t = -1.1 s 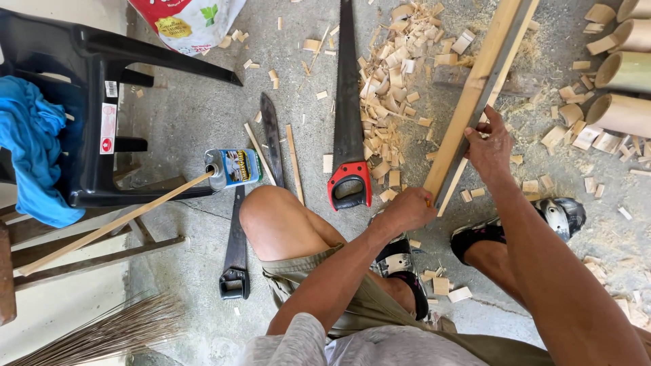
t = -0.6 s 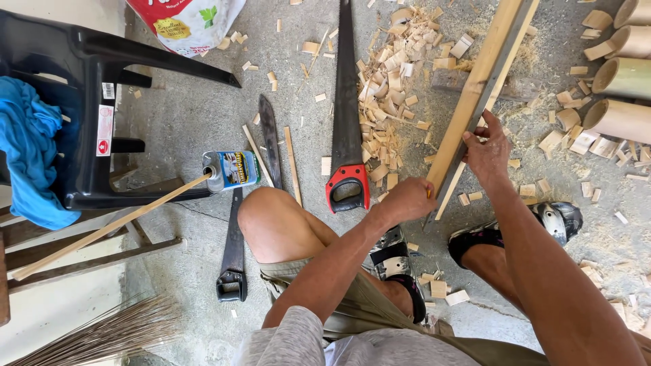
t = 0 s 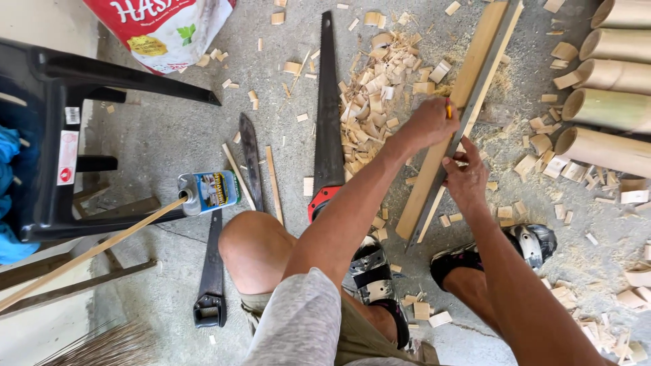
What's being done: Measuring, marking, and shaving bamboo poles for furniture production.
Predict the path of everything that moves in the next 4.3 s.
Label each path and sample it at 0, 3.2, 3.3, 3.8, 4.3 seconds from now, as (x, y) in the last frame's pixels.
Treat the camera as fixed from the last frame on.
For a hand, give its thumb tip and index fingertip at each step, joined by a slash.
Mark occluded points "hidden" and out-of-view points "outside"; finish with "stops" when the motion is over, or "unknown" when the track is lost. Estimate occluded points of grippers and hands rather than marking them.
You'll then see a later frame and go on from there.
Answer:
yellow pencil: (449, 109) (223, 287) (228, 273) (250, 255) (245, 253)
long metal ruler: (463, 124) (302, 192) stops
left hand: (457, 111)/(447, 124) (244, 293)/(234, 287) (246, 280)/(238, 274) (274, 258)/(259, 256) (262, 254)/(250, 253)

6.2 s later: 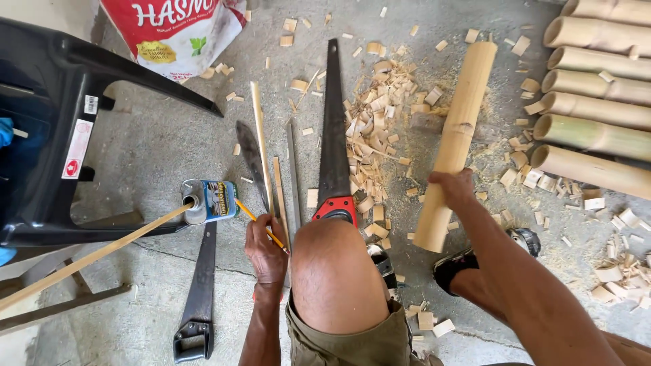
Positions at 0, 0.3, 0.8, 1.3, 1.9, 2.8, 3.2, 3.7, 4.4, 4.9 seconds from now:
bamboo pole: (457, 144) (560, 116) outside (571, 225) (574, 204) stops
yellow pencil: (261, 226) (243, 196) (250, 181) (479, 175) (528, 178) (521, 181) (512, 179) (513, 188) (513, 188) (506, 181)
long pale bamboo strip: (264, 163) (220, 106) (227, 25) (512, 188) (500, 205) (492, 206) (490, 206) (509, 217) (510, 220) (483, 210)
left hand: (272, 220)/(269, 217) (259, 190)/(254, 185) (278, 167)/(269, 159) (490, 190)/(496, 185) (524, 191)/(537, 186) (520, 193)/(531, 188) (510, 191)/(523, 183) (514, 198)/(521, 192) (513, 198)/(523, 192) (503, 193)/(515, 185)
right hand: (430, 177)/(456, 171) (540, 163)/(577, 135) (648, 240)/(650, 194) (569, 248)/(563, 219) (558, 216)/(579, 200) (554, 211)/(553, 205) (551, 214)/(551, 209) (558, 222)/(559, 220) (556, 223)/(555, 220) (534, 210)/(533, 206)

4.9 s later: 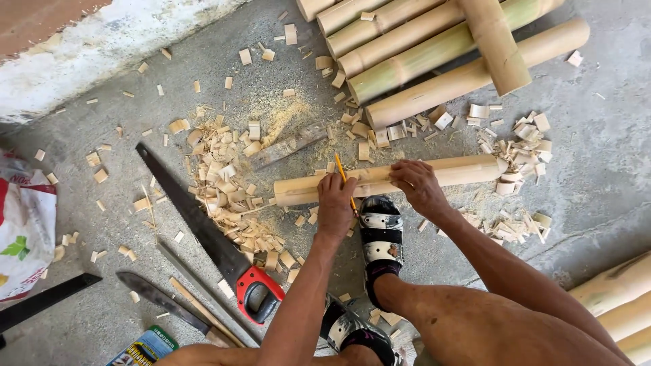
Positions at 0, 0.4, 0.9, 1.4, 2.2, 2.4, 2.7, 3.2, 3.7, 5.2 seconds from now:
bamboo pole: (387, 181) (387, 181) (387, 181) (387, 181) (387, 181) (387, 181) (387, 181) (387, 181) (387, 181) (344, 200)
yellow pencil: (346, 181) (347, 180) (278, 212) (280, 211) (288, 210) (305, 189) (448, 150) (501, 141) (509, 142) (239, 258)
long pale bamboo strip: (380, 181) (381, 181) (388, 177) (387, 177) (393, 180) (404, 179) (382, 186) (384, 189) (380, 188) (252, 230)
left hand: (350, 193)/(354, 180) (351, 193)/(356, 179) (274, 208)/(289, 220) (284, 206)/(287, 203) (292, 206)/(292, 205) (311, 185)/(311, 179) (462, 155)/(454, 159) (505, 154)/(494, 150) (506, 156)/(496, 154) (264, 265)/(250, 254)
right hand: (393, 182)/(391, 178) (396, 182)/(394, 178) (400, 177)/(400, 177) (403, 178)/(402, 177) (406, 180)/(406, 179) (408, 178)/(409, 180) (398, 182)/(400, 174) (398, 195)/(400, 184) (394, 190)/(395, 181) (385, 212)/(384, 180)

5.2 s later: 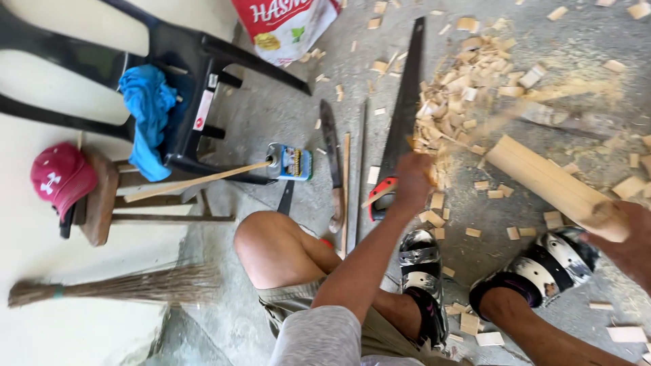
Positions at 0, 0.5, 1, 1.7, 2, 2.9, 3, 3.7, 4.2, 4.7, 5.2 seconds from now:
bamboo pole: (557, 187) (555, 186) (630, 293) outside outside outside outside outside outside outside outside
yellow pencil: (419, 158) (336, 194) (448, 170) (506, 190) (507, 188) (509, 190) (506, 192) (507, 187) (506, 188) (497, 189) (502, 191)
long pale bamboo strip: (448, 145) (365, 189) stops
left hand: (432, 179)/(432, 161) (346, 195)/(338, 189) (467, 169)/(467, 171) (524, 201)/(525, 201) (526, 199)/(528, 203) (532, 205)/(527, 210) (527, 209)/(525, 213) (529, 203)/(530, 203) (529, 202)/(525, 208) (522, 204)/(522, 203) (525, 206)/(525, 208)
right hand: (579, 235)/(614, 206) (588, 238)/(612, 197) (593, 300)/(604, 255) (580, 290)/(603, 259) (579, 290)/(602, 259) (578, 291)/(601, 261) (580, 290)/(603, 261) (569, 289)/(594, 254) (571, 290)/(594, 253) (564, 286)/(593, 249) (570, 287)/(590, 249)

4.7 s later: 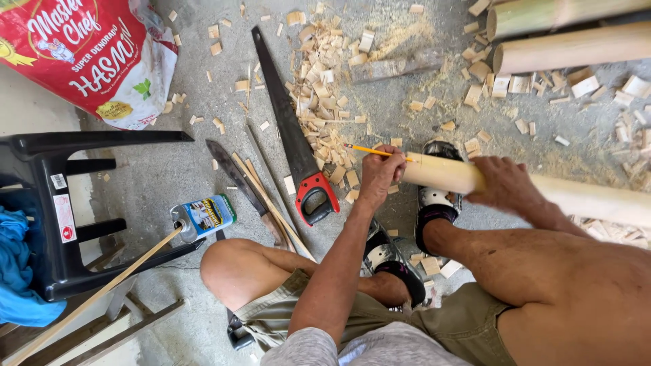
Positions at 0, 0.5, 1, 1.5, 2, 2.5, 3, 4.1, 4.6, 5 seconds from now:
yellow pencil: (378, 153) (385, 151) (380, 157) (382, 162) (376, 161) (380, 160) (374, 164) (380, 166) (373, 180) (359, 166)
left hand: (402, 155)/(402, 155) (407, 155)/(408, 157) (401, 158)/(401, 160) (402, 164)/(402, 166) (396, 161)/(396, 161) (400, 161)/(400, 161) (396, 166)/(395, 166) (403, 168)/(404, 168) (394, 181)/(394, 181) (372, 159)/(374, 150)
right hand: (468, 203)/(472, 163) (472, 201)/(471, 163) (463, 203)/(465, 170) (459, 202)/(464, 167) (456, 203)/(461, 163) (459, 201)/(461, 159) (455, 202)/(457, 160) (467, 201)/(459, 163) (489, 204)/(481, 167) unknown

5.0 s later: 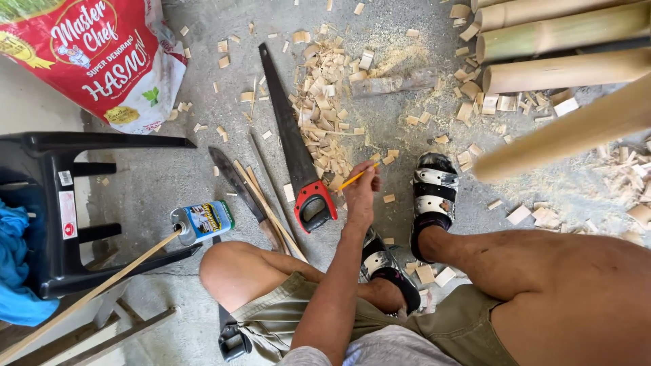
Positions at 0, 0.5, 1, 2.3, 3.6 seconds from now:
yellow pencil: (358, 176) (379, 169) (375, 166) (388, 166) (389, 179)
left hand: (371, 169)/(373, 161) (391, 162)/(395, 154) (391, 160)/(393, 158) (407, 173)/(407, 174) (407, 183)/(407, 184)

